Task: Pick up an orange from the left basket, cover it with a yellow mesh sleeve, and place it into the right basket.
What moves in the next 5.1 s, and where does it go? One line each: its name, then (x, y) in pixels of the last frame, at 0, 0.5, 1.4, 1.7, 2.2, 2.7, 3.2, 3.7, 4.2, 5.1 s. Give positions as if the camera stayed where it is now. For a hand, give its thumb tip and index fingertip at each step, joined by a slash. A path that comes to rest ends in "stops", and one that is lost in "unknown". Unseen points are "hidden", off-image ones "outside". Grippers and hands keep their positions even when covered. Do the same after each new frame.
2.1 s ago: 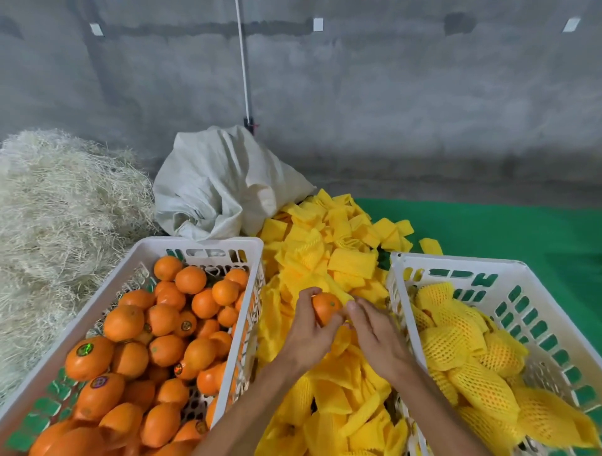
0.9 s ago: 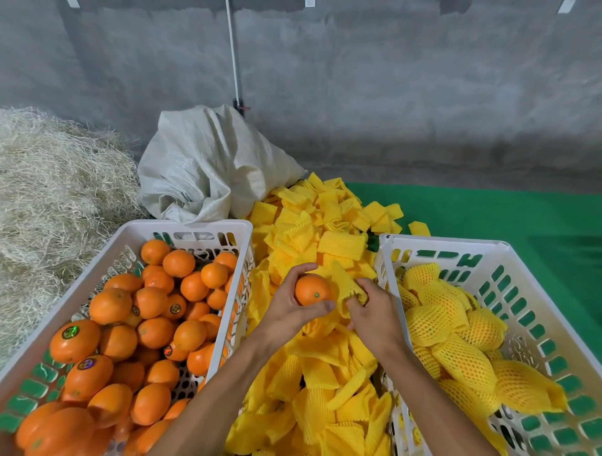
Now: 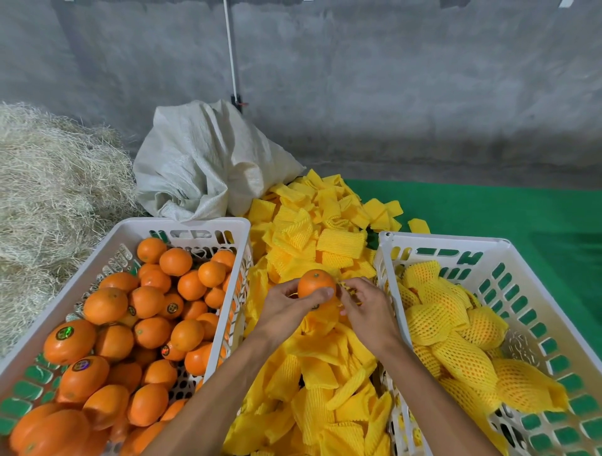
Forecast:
orange: (317, 286) (314, 291) (314, 288) (312, 284) (305, 283) (317, 285) (315, 295) (317, 283) (311, 284) (356, 256)
yellow mesh sleeve: (340, 288) (333, 284) (319, 276) (317, 271) (304, 274) (317, 275) (313, 286) (316, 275) (311, 282) (356, 254)
left hand: (331, 290)/(325, 285) (334, 304)/(323, 277) (331, 286)/(310, 296) (330, 282)/(305, 278) (326, 286)/(288, 271) (329, 291)/(305, 266) (324, 313)/(315, 269) (329, 295)/(309, 258) (324, 298)/(304, 262) (347, 309)/(333, 257)
right hand: (341, 288)/(338, 285) (334, 290)/(336, 289) (337, 284)/(334, 275) (337, 293)/(343, 295) (328, 289)/(334, 282) (345, 283)/(346, 284) (330, 293)/(323, 274) (339, 282)/(336, 276) (324, 292)/(322, 267) (353, 271)/(365, 250)

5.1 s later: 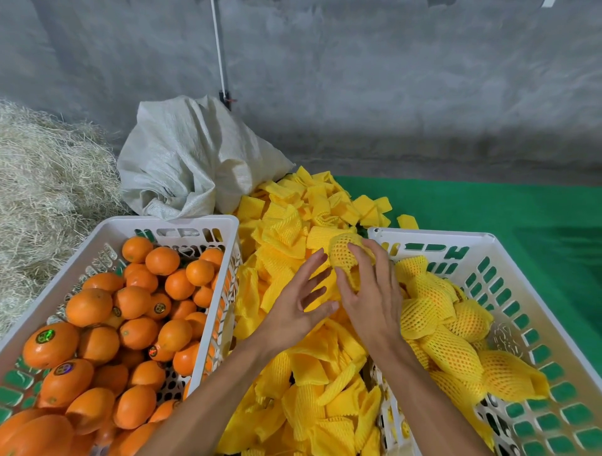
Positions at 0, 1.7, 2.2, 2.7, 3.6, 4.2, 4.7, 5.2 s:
orange: (345, 252) (388, 267) stops
yellow mesh sleeve: (345, 250) (391, 265) stops
orange: (199, 273) (199, 273) (199, 273) (178, 302) (281, 276) (276, 276) (273, 278) (264, 274)
yellow mesh sleeve: hidden (293, 343) (286, 323) (291, 311) (304, 273) (308, 293) (316, 284) (316, 292)
right hand: (342, 267)/(353, 246) (303, 344)/(296, 332) (303, 321)/(297, 309) (309, 311)/(305, 300) (304, 290)/(308, 264) (319, 280)/(312, 281) (331, 277)/(322, 276) (317, 290)/(317, 279)

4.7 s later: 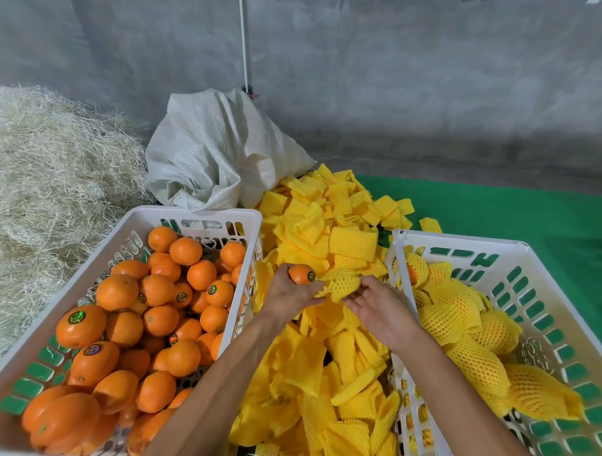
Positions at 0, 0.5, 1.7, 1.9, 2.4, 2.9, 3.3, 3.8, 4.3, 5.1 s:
orange: (301, 275) (292, 271) (339, 296) (336, 299) (337, 291) (344, 283) (358, 285) (341, 276) (335, 280) (338, 272)
yellow mesh sleeve: (340, 284) (338, 292) (341, 295) (338, 294) (336, 291) (342, 285) (358, 285) (341, 277) (335, 281) (336, 269)
left hand: (323, 284)/(307, 270) (316, 275)/(304, 271) (365, 306)/(353, 282) (328, 283)/(341, 274) (321, 282)/(330, 282) (326, 272)/(335, 272) (332, 277)/(341, 278) (353, 296)/(335, 257) (341, 302)/(323, 257) (348, 286)/(339, 268)
right hand: (355, 278)/(346, 276) (341, 290)/(340, 279) (351, 296)/(351, 287) (341, 287)/(343, 277) (344, 281)/(336, 278) (352, 268)/(339, 267) (372, 256)/(346, 262) (359, 264)/(340, 260) (356, 276)/(342, 270) (360, 267)/(353, 260)

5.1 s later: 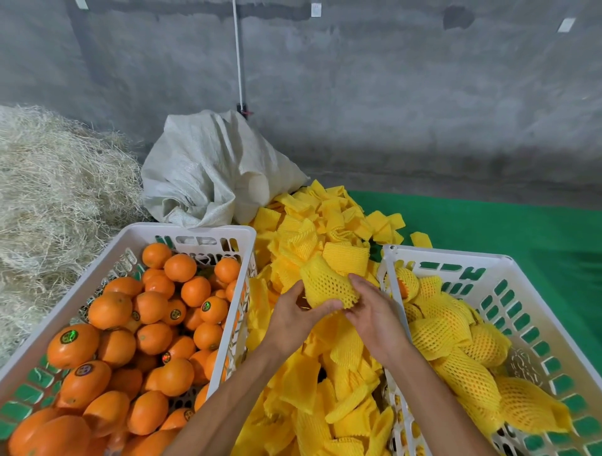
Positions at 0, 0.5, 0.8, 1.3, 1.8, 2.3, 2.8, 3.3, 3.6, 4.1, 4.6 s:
orange: (329, 287) (317, 283) (317, 285) (341, 280) (480, 301) stops
yellow mesh sleeve: (327, 284) (313, 280) (315, 282) (342, 277) (482, 299) stops
orange: (214, 309) (214, 309) (214, 309) (214, 309) (214, 309) (214, 309) (210, 313) (218, 263) (308, 283) (310, 285) (292, 283)
yellow mesh sleeve: hidden hidden hidden hidden hidden (297, 312) (278, 321) (295, 299) (325, 281) (317, 284) (323, 294)
left hand: (338, 301)/(329, 283) (333, 301)/(324, 284) (317, 278)/(328, 282) (341, 296)/(331, 265) (345, 279)/(344, 265) (223, 304)/(219, 286) (226, 325)/(212, 292) (243, 262)/(215, 245) (319, 286)/(313, 261) (325, 283)/(313, 268) (308, 287)/(294, 269)
right hand: (350, 282)/(344, 275) (335, 292)/(334, 273) (342, 293)/(336, 291) (338, 281)/(334, 284) (378, 266)/(396, 259) (296, 347)/(310, 295) (289, 320)/(289, 314) (312, 291)/(317, 292) (330, 281)/(329, 283) (319, 292)/(316, 276) (336, 290)/(333, 287)

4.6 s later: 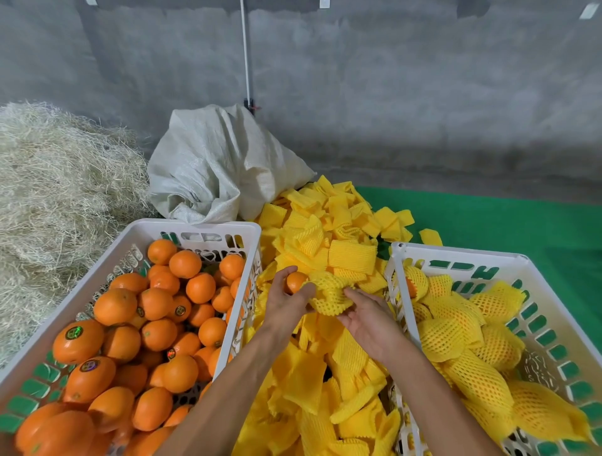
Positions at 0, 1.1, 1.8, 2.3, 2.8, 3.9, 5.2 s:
orange: (297, 282) (343, 295) (314, 293) (327, 294) (329, 294) (469, 288) (469, 288)
yellow mesh sleeve: (329, 293) (349, 297) (315, 292) (327, 293) (330, 293) (471, 289) (471, 289)
left hand: (315, 285)/(300, 268) (326, 286)/(345, 288) (295, 274)/(285, 306) (325, 281)/(319, 288) (309, 276)/(301, 306) (345, 277)/(354, 263) (232, 343)/(231, 343)
right hand: (343, 289)/(340, 286) (364, 290)/(359, 290) (335, 282)/(332, 288) (335, 286)/(349, 269) (321, 295)/(335, 272) (352, 272)/(358, 263) (344, 304)/(338, 299)

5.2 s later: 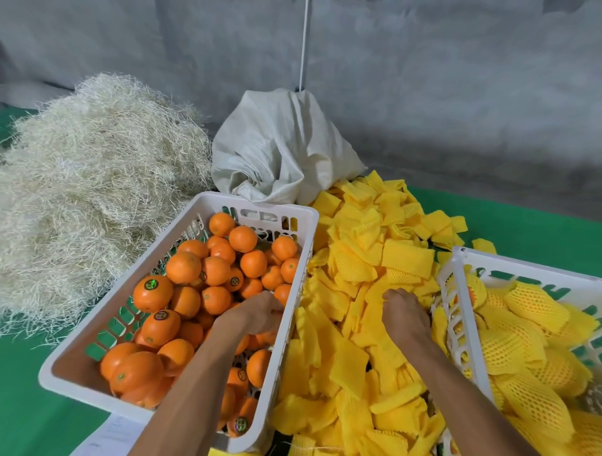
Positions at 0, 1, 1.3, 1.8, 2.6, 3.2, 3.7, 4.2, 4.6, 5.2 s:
orange: (272, 318) (364, 267) (347, 266) (384, 283) (383, 276) (395, 282) (396, 281) (401, 283) (394, 279) (392, 275)
yellow mesh sleeve: (382, 295) (375, 256) (380, 272) (385, 281) (380, 274) (395, 282) (393, 280) (399, 288) (398, 280) (391, 271)
left hand: (283, 319)/(281, 319) (399, 270)/(369, 257) (368, 268)/(351, 255) (362, 267)/(375, 266) (371, 266)/(387, 259) (381, 281)/(386, 276) (374, 274)/(384, 283) (375, 286)/(374, 285) (385, 267)/(383, 270) (388, 276)/(378, 265)
right hand: (394, 300)/(387, 295) (388, 266)/(383, 268) (397, 263)/(388, 271) (397, 266)/(378, 261) (399, 266)/(389, 268) (405, 285)/(396, 281) (417, 277)/(413, 275) (420, 275)/(411, 274) (430, 267)/(421, 271) (414, 259)/(417, 252)

